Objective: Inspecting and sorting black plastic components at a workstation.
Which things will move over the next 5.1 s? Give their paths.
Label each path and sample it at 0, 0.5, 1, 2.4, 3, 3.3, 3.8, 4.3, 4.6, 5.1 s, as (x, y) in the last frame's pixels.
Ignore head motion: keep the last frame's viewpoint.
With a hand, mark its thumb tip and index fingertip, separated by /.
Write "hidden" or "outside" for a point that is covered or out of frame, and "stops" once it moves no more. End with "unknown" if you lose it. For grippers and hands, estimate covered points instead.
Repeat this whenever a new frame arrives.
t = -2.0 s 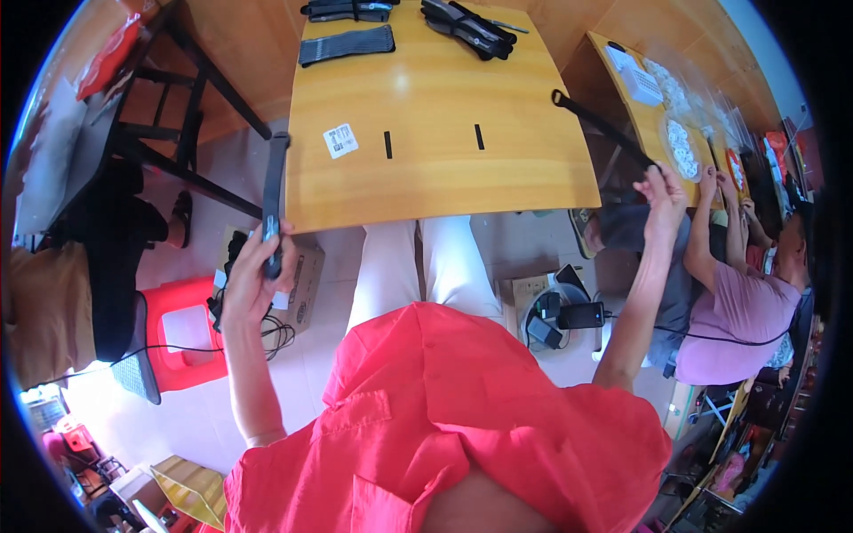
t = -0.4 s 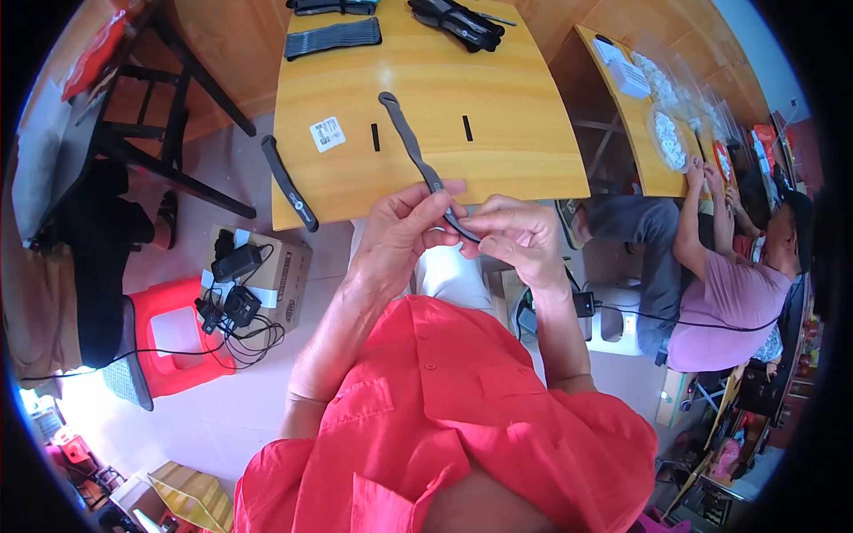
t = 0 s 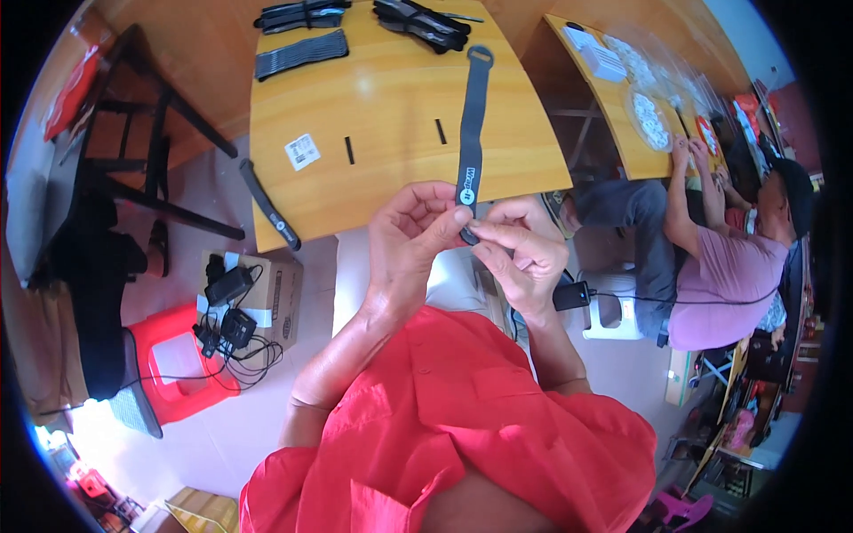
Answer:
black strap with white logo: (472, 140) (543, 191) (545, 211) (506, 192) (521, 209) (510, 205) (502, 206) (501, 203) (500, 197) (496, 205)
left hand: (463, 213)/(452, 192) (517, 244)/(516, 228) (520, 246)/(522, 233) (497, 229)/(499, 224) (494, 224)/(494, 218) (491, 226)/(491, 219) (491, 229)/(493, 223) (493, 219)/(492, 214) (491, 214)/(490, 209) (488, 220)/(487, 213)
right hand: (476, 246)/(477, 224) (533, 254)/(536, 237) (531, 252)/(534, 235) (507, 227)/(507, 222) (504, 224)/(504, 220) (501, 225)/(496, 222) (500, 225)/(491, 224) (499, 212)/(491, 210) stops

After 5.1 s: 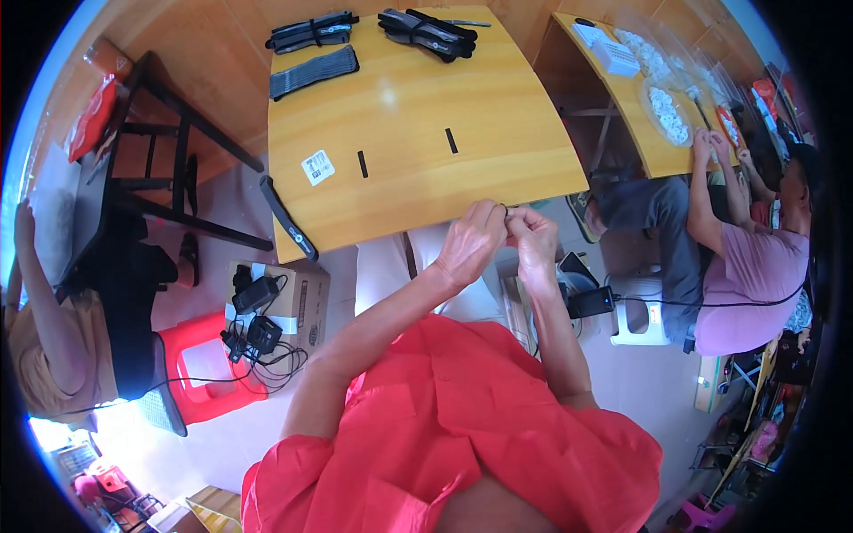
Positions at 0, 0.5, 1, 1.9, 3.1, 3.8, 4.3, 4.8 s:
black strap with white logo: (508, 212) (506, 213) (506, 226) (382, 205) (338, 196) (539, 145) (542, 145) (520, 151)
black strap with white logo: hidden hidden hidden (534, 211) (508, 134) stops
left hand: (499, 228)/(498, 220) (496, 210)/(492, 212) (493, 220)/(482, 234) (284, 198)/(282, 223) (291, 227)/(314, 239) (388, 259)/(400, 252) (287, 247)/(295, 241) (306, 222)/(289, 226)
right hand: (509, 217)/(502, 214) (506, 219)/(499, 215) (504, 231)/(496, 230) (609, 213)/(611, 229) (505, 196)/(508, 185) (539, 148)/(530, 146) (555, 147)/(561, 138) (414, 229)/(410, 223)

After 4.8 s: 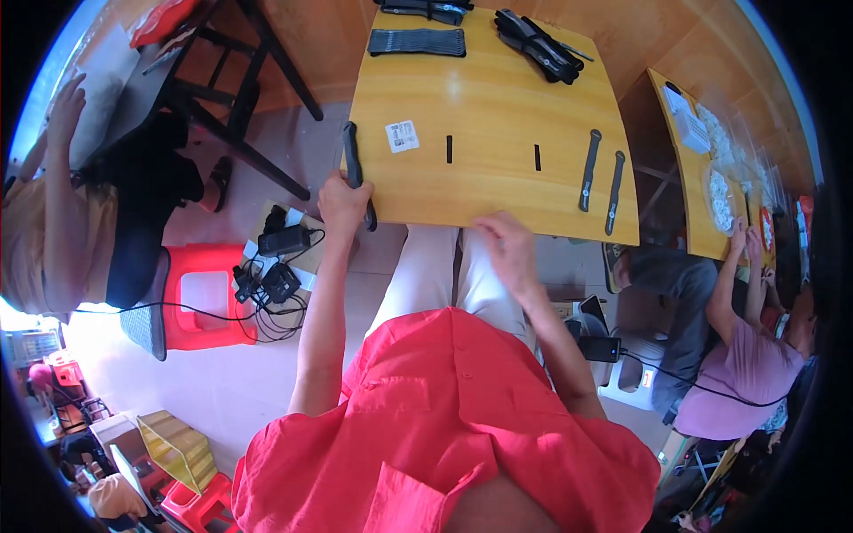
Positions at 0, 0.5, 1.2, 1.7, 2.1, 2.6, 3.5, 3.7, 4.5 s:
stack of black straps: (356, 173) (385, 196) (444, 194) (446, 189) (451, 190) (466, 189) (478, 165) (477, 170) (520, 240)
left hand: (372, 185)/(351, 183) (412, 196)/(408, 193) (458, 227)/(468, 205) (472, 242)/(471, 202) (477, 243)/(475, 202) (486, 238)/(485, 200) (471, 240)/(485, 224) (469, 247)/(481, 236) (487, 278)/(480, 295)
right hand: (484, 229)/(482, 222) (425, 260)/(420, 242) (490, 256)/(483, 240) (500, 260)/(493, 244) (500, 259)/(499, 245) (503, 257)/(501, 248) (488, 238)/(487, 232) (486, 252)/(488, 242) (485, 303)/(504, 274)

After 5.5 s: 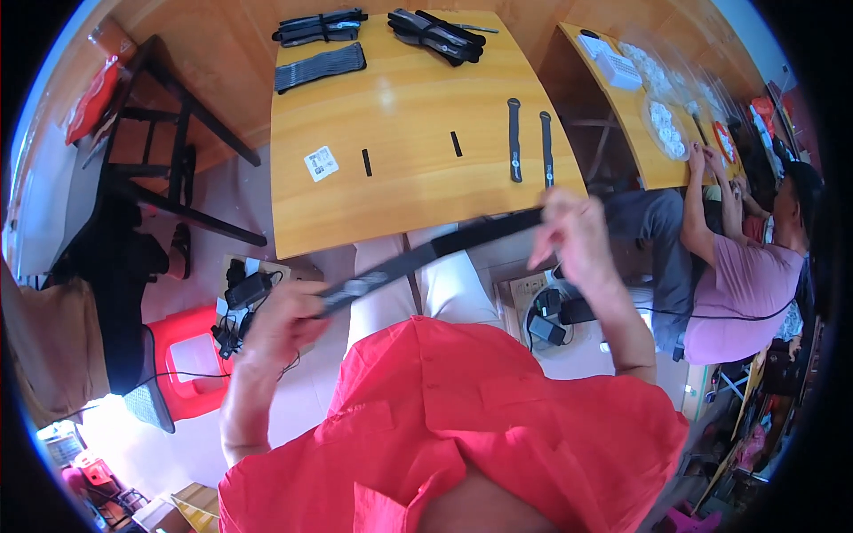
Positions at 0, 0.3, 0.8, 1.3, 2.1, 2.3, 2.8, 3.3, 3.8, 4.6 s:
stack of black straps: (373, 278) (211, 239) (298, 221) (294, 218) (342, 191) (351, 191) (409, 216) (381, 214) (374, 210) (372, 211)
black strap with white logo: (493, 228) (597, 148) (545, 90) (493, 81) (500, 62) (498, 71) stops
left hand: (315, 302)/(322, 323) (168, 292)/(176, 311) (234, 284)/(243, 313) (241, 283)/(253, 311) (281, 242)/(290, 270) (298, 243)/(314, 261) (404, 280)/(425, 277) (398, 255)/(416, 248) (411, 258)/(419, 242) (413, 258)/(418, 245)
right hand: (554, 213)/(549, 225) (637, 155)/(629, 163) (563, 112)/(565, 114) (521, 103)/(525, 104) (503, 92)/(516, 89) (476, 122)/(484, 119) (411, 201)/(395, 203) (435, 241)/(428, 224) (434, 269)/(428, 256) (436, 269)/(430, 255)

